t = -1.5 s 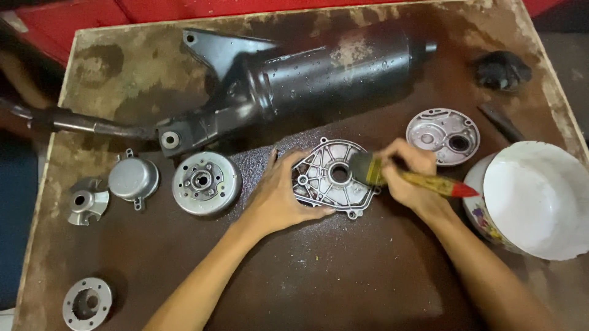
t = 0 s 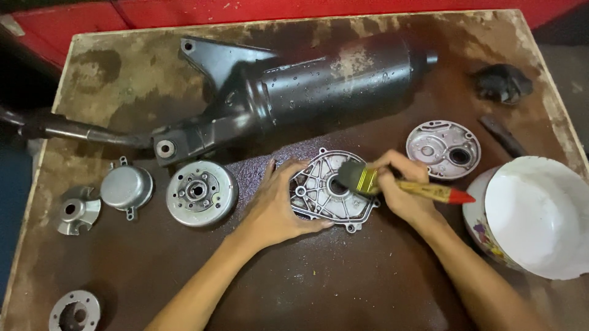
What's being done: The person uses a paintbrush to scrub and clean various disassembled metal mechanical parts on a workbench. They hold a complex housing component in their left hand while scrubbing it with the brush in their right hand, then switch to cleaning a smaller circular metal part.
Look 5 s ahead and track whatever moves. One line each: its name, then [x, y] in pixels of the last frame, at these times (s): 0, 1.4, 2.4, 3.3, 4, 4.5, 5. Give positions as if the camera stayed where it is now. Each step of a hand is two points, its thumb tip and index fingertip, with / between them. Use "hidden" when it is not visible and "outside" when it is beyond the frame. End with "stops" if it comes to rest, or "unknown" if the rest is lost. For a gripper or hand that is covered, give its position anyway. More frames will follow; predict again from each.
paintbrush with yellow handle and red tip: [403, 186] [379, 181] [377, 178] [375, 192] [381, 205] [401, 196] [412, 187]
right hand: [388, 165]/[377, 165] [351, 173]/[351, 154] [342, 176]/[345, 159] [338, 185]/[335, 171] [348, 190]/[345, 184] [368, 184]/[365, 184] [386, 176]/[378, 178]

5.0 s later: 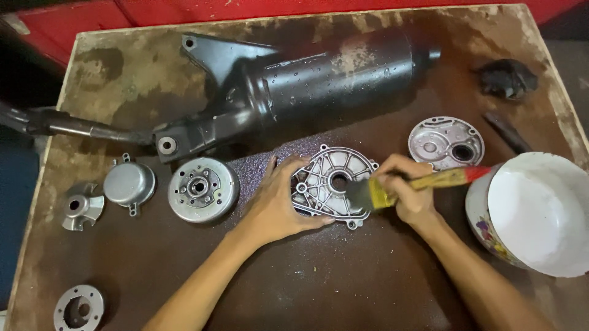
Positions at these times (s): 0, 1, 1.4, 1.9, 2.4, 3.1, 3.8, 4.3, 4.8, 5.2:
paintbrush with yellow handle and red tip: [414, 184] [421, 185] [423, 185] [423, 183] [422, 179] [410, 174] [379, 179] [364, 188] [375, 199] [397, 200]
right hand: [388, 174]/[380, 176] [397, 183]/[388, 188] [397, 177]/[384, 182] [394, 180]/[383, 184] [392, 172]/[380, 176] [383, 159]/[371, 162] [349, 164]/[338, 159] [335, 171]/[322, 169] [345, 184]/[334, 183] [364, 184]/[356, 184]

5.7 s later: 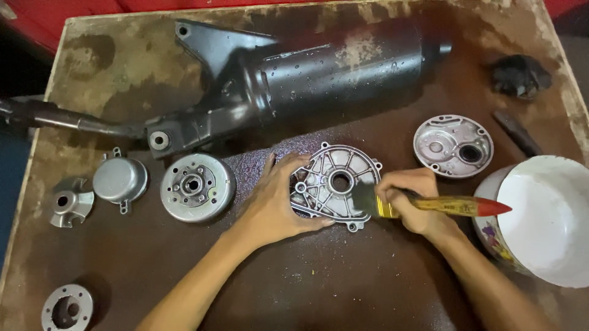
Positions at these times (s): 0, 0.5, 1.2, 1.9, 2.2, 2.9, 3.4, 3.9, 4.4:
paintbrush with yellow handle and red tip: [427, 204] [428, 206] [429, 193] [430, 190] [425, 184] [359, 178] [362, 187] [363, 176] [362, 167]
right hand: [394, 188]/[387, 193] [396, 187]/[392, 191] [398, 184]/[386, 190] [396, 186]/[389, 193] [392, 175]/[381, 183] [322, 176]/[321, 168] [323, 183]/[324, 176] [327, 174]/[327, 167] [325, 168]/[327, 160]

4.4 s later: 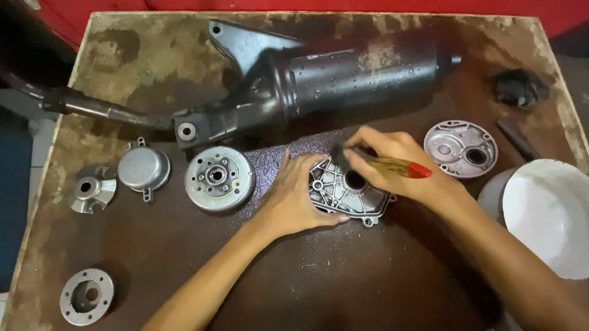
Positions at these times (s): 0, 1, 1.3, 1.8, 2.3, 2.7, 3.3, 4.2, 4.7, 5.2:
paintbrush with yellow handle and red tip: [380, 164] [382, 170] [380, 168] [375, 176] [376, 187] [382, 171] [382, 168] [385, 161] [375, 177] [406, 184]
right hand: [345, 163]/[346, 156] [347, 171]/[348, 167] [345, 168]/[347, 163] [339, 174]/[339, 167] [342, 184]/[341, 182] [349, 171]/[350, 166] [351, 158]/[355, 153] [353, 157]/[353, 154] [342, 170]/[341, 168] [373, 172]/[373, 172]

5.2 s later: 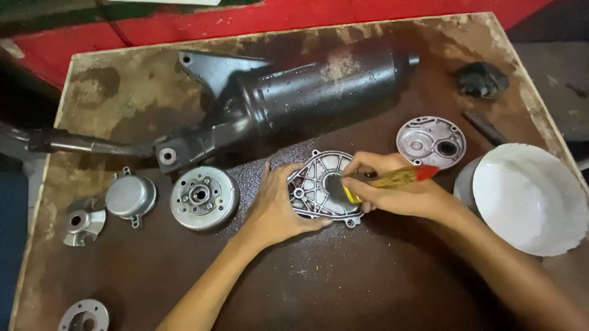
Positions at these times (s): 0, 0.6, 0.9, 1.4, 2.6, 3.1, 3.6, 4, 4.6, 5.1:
paintbrush with yellow handle and red tip: [381, 181] [404, 186] [405, 177] [383, 172] [357, 182] [360, 178] [354, 169] [354, 182] stops
right hand: [348, 173]/[349, 174] [370, 184]/[367, 182] [371, 175]/[369, 177] [354, 164]/[354, 159] [325, 176]/[328, 175] [329, 169]/[331, 164] [323, 167]/[324, 163] [319, 176]/[319, 170] [320, 179]/[318, 179] [320, 180]/[324, 177]

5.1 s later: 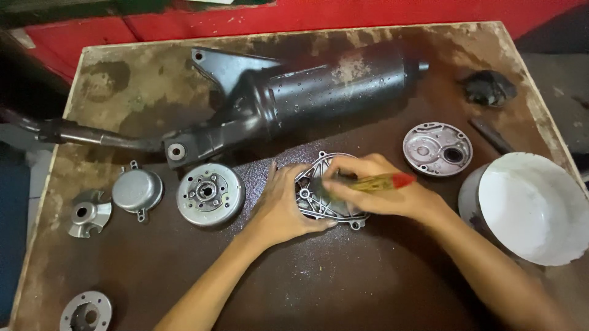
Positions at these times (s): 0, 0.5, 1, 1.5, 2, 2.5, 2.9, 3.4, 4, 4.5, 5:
paintbrush with yellow handle and red tip: [361, 185] [362, 182] [361, 180] [361, 179] [365, 183] [363, 194] [361, 175] [366, 182] [406, 217] [579, 211] [456, 226]
right hand: [328, 182]/[331, 179] [332, 177]/[335, 171] [329, 178]/[330, 173] [329, 176]/[332, 173] [333, 187]/[332, 183] [330, 191]/[329, 190] [328, 175]/[329, 172] [332, 186]/[334, 182] [374, 201]/[376, 194] [548, 205]/[552, 205] [404, 205]/[398, 197]

